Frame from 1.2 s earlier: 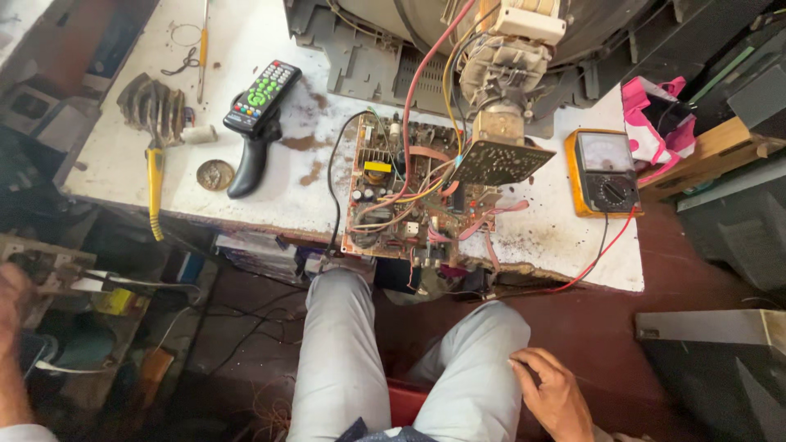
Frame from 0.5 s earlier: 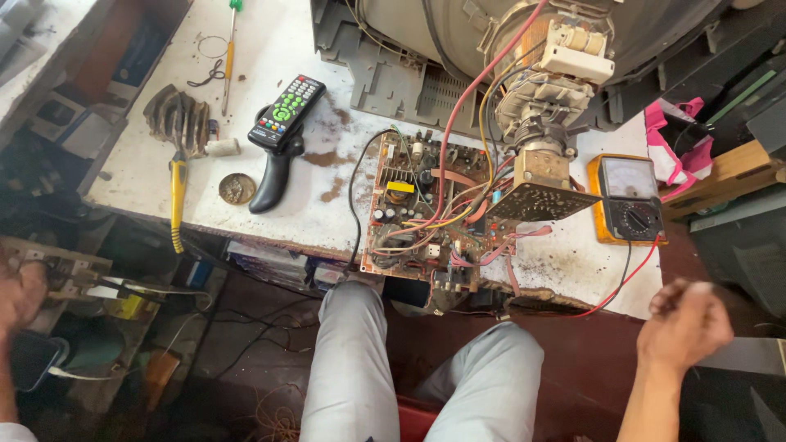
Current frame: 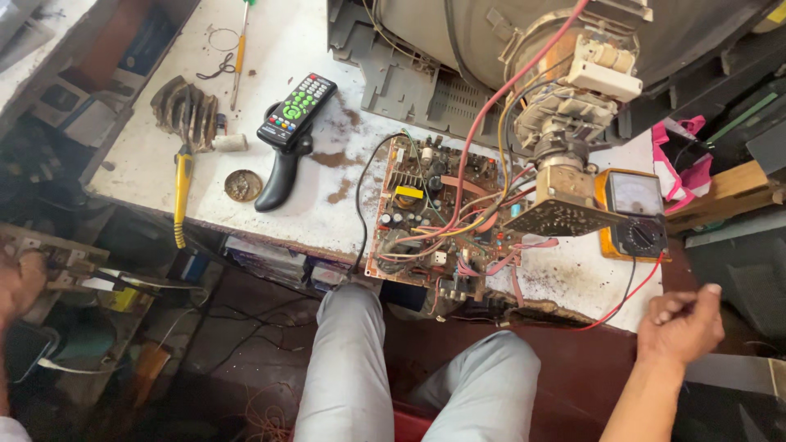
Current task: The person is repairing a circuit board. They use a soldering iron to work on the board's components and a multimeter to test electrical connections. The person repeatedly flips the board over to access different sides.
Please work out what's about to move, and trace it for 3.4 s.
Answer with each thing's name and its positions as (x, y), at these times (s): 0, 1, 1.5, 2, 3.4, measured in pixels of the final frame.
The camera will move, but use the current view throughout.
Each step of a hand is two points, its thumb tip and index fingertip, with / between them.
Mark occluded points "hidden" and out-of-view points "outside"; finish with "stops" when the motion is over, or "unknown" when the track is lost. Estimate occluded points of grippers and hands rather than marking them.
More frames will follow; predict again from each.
black remote with green buttons: (297, 109) (297, 109) (297, 109) (297, 109) (343, 153)
left hand: (72, 237)/(49, 231) (42, 241)/(24, 230) outside (170, 206)/(150, 177) (342, 104)/(354, 114)

